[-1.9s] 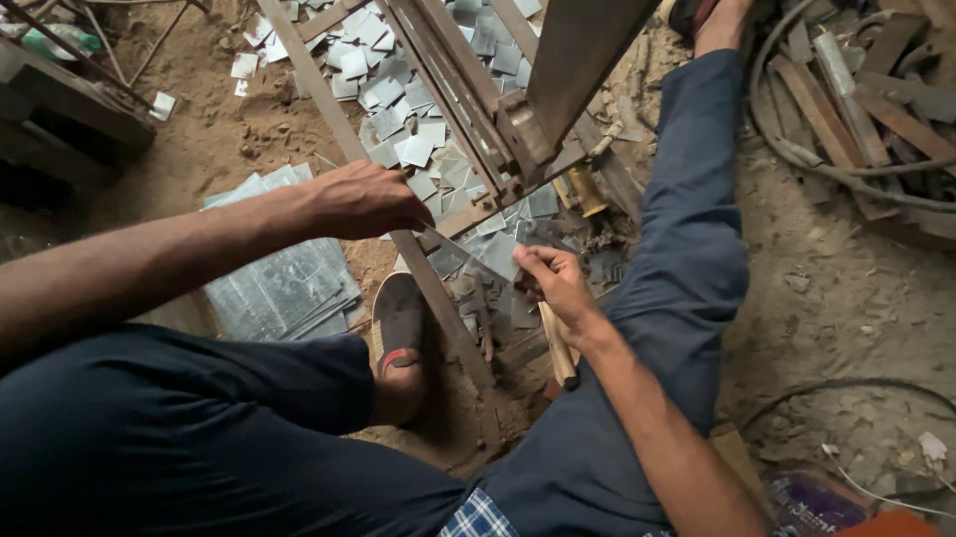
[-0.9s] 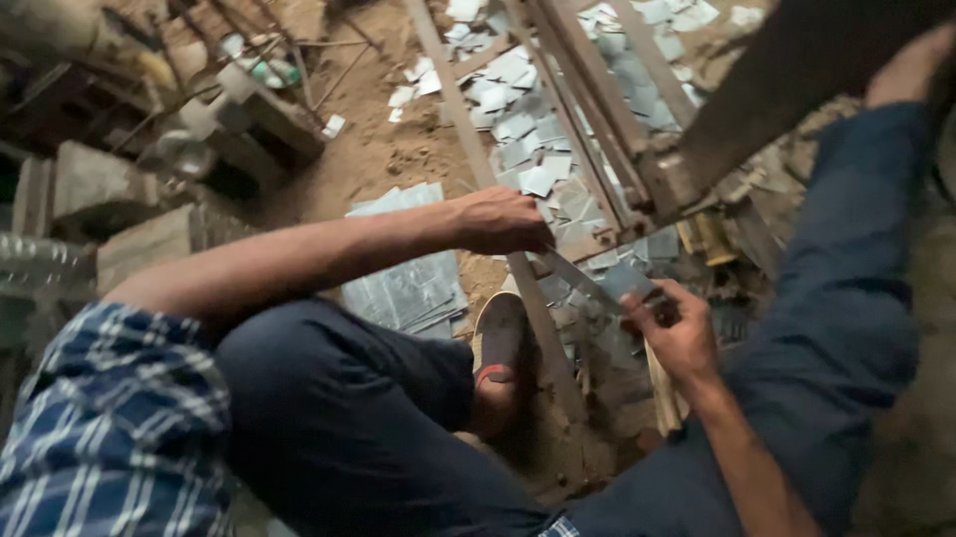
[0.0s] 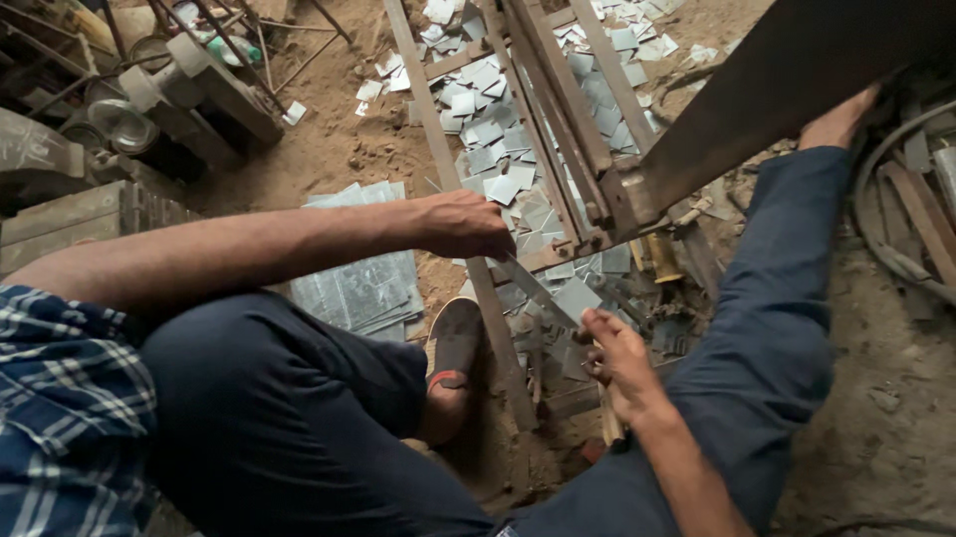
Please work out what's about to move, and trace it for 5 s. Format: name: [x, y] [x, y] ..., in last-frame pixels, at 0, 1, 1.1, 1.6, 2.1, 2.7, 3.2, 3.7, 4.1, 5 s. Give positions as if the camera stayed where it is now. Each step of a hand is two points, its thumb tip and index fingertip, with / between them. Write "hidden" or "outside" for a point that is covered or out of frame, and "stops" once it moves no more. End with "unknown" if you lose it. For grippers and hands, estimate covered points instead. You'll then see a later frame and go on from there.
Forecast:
right hand: [591, 315]/[590, 315] [560, 320]/[562, 312] [560, 321]/[562, 311] [561, 317]/[564, 306] [557, 329]/[558, 310] [560, 330]/[562, 307] [563, 327]/[563, 306] [553, 317]/[559, 292] [551, 301]/[561, 292] [566, 308]/[570, 296]

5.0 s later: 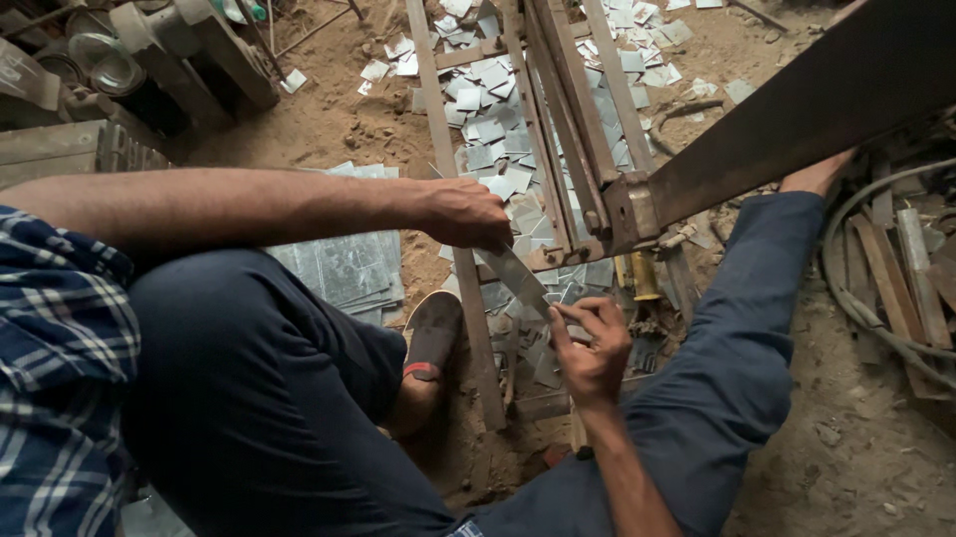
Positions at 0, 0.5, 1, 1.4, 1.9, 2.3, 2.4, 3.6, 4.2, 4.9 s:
notched galvanized metal sheet: [512, 273] [512, 275] [511, 275] [513, 273] [513, 272] [511, 273] [510, 271] [498, 254] stops
left hand: [498, 250]/[486, 248] [499, 252]/[488, 250] [500, 251]/[486, 251] [501, 251]/[489, 251] [502, 251]/[488, 250] [499, 252]/[484, 249] [496, 246]/[481, 243] [460, 204]/[459, 205] [453, 194]/[445, 195] [458, 202]/[448, 204]
right hand: [552, 313]/[556, 301] [563, 327]/[567, 313] [563, 326]/[571, 317] [564, 324]/[572, 317] [564, 321]/[571, 311] [556, 323]/[564, 305] stops

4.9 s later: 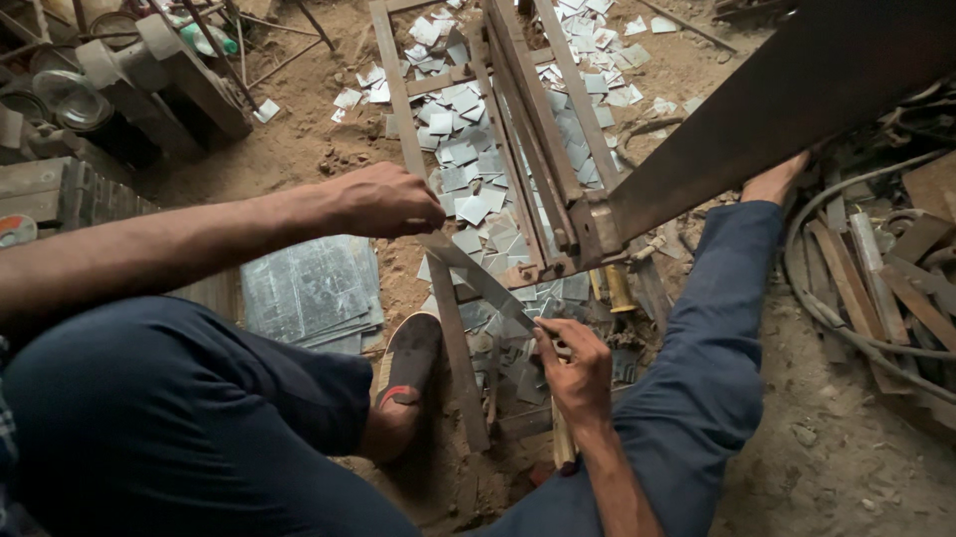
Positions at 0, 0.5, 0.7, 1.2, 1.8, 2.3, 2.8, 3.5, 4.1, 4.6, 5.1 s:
notched galvanized metal sheet: [469, 273] [469, 274] [470, 274] [475, 263] [494, 304] [502, 268] [512, 271] [481, 190] [481, 186] stops
long steel shear lever: [754, 109] [754, 109] [754, 109] [754, 109] [754, 109] [754, 109] [754, 109] outside outside outside outside
left hand: [430, 224]/[421, 227] [421, 224]/[418, 224] [421, 219]/[414, 220] [422, 209]/[413, 204] [375, 196]/[367, 193] [432, 315]/[444, 329] [497, 293]/[490, 287] [472, 174]/[465, 189] [477, 176]/[475, 172] stops
right hand: [536, 332]/[538, 315] [535, 333]/[538, 317] [534, 332]/[537, 315] [551, 320]/[550, 310] [596, 336]/[588, 336] [592, 331]/[582, 328] [663, 324]/[696, 312] outside outside outside outside/[683, 2]

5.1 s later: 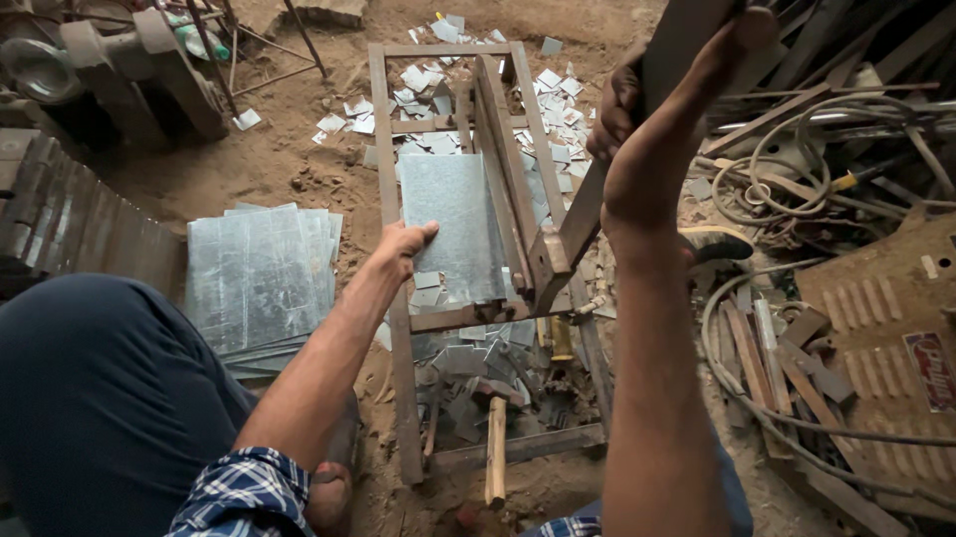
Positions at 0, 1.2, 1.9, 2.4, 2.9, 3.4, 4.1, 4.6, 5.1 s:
notched galvanized metal sheet: [451, 224] [453, 220] [452, 227] [482, 245] [498, 210] stops
long steel shear lever: [669, 72] [695, 62] [666, 245] [660, 91] [662, 71] [652, 79] stops
left hand: [446, 213]/[444, 212] [449, 206]/[443, 204] [426, 203]/[419, 202] [464, 234]/[465, 239] [479, 207]/[475, 211] [480, 202]/[478, 206] stops
right hand: [737, 67]/[634, 119] outside/[693, 70] [763, 179]/[673, 215] outside outside/[716, 16] outside/[718, 15] outside/[715, 21] outside/[728, 28] outside/[726, 19]

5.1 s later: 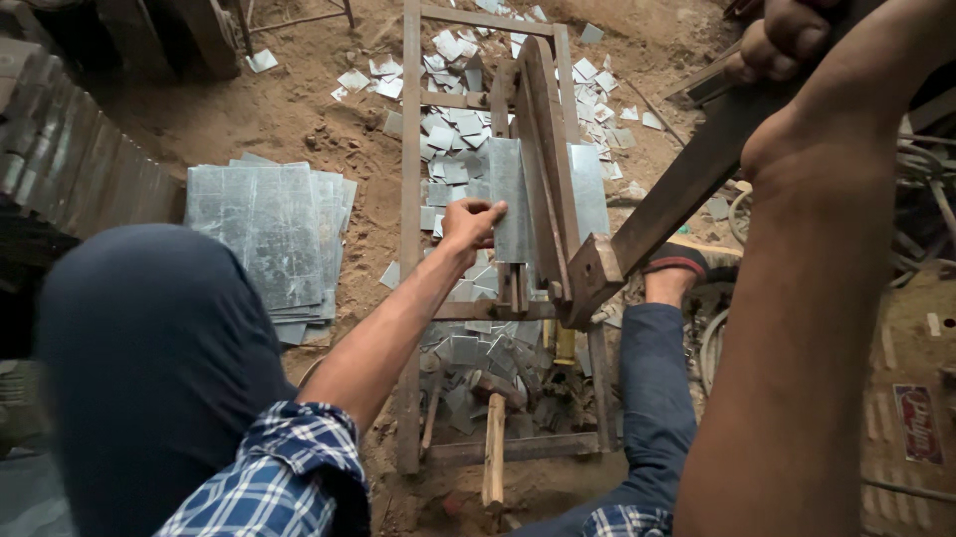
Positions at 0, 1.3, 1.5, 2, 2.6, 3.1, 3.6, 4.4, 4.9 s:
notched galvanized metal sheet: [529, 201] [527, 200] [526, 212] [457, 212] [450, 204] [466, 203] [469, 188] stops
long steel shear lever: [742, 116] [803, 271] [778, 79] [770, 59] [769, 73] [769, 89] [759, 89] stops
left hand: [514, 194]/[505, 198] [518, 193]/[499, 204] [515, 207]/[495, 218] [387, 186]/[418, 187] [403, 204]/[401, 202] [426, 193]/[427, 194] [432, 176]/[433, 174] [433, 173]/[433, 168] [432, 173]/[431, 165]
right hand: outside/[833, 61] outside/[885, 257] outside/[863, 16] [903, 24]/[749, 87] [898, 36]/[740, 95] [887, 43]/[741, 104] [881, 53]/[740, 111] [891, 50]/[750, 105] [897, 62]/outside

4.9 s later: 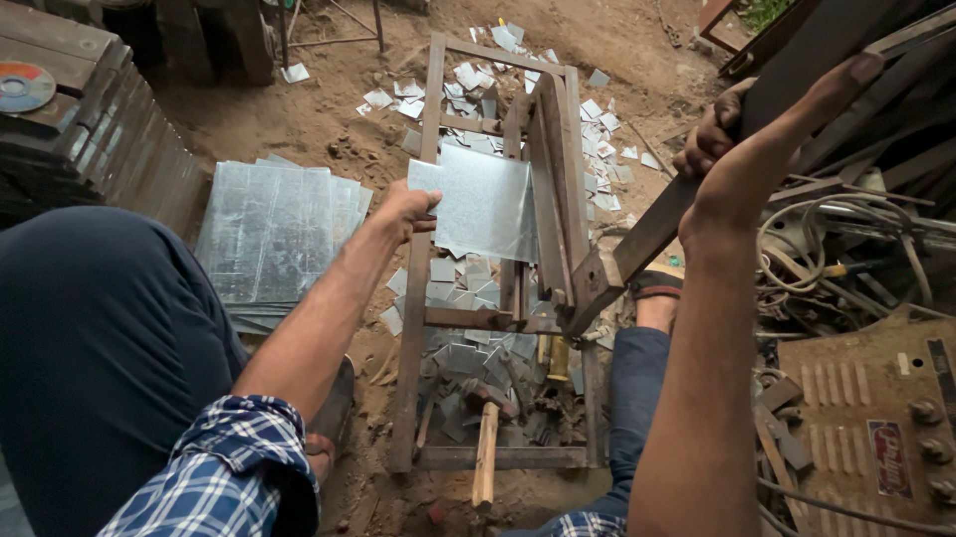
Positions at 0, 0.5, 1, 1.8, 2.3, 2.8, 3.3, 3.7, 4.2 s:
notched galvanized metal sheet: [481, 204] [482, 205] [485, 206] [485, 244] [393, 275] [351, 280] [410, 303] [439, 343] [434, 349]
long steel shear lever: [747, 127] [747, 127] [660, 458] [792, 183] [685, 279] stops
left hand: [448, 188]/[447, 181] [449, 187]/[445, 181] [452, 193]/[449, 186] [447, 220]/[444, 216] [388, 198]/[399, 182] [359, 207]/[371, 200] [379, 227]/[388, 217] [408, 340]/[464, 324] [429, 342]/[424, 335]
right hand: [859, 114]/[787, 50] [843, 132]/[739, 166] [789, 502]/[703, 476] [944, 194]/[832, 122] [528, 371]/[516, 356] [418, 379]/[416, 356] [462, 373]/[466, 386] [468, 373]/[472, 365] [470, 376]/[473, 376]

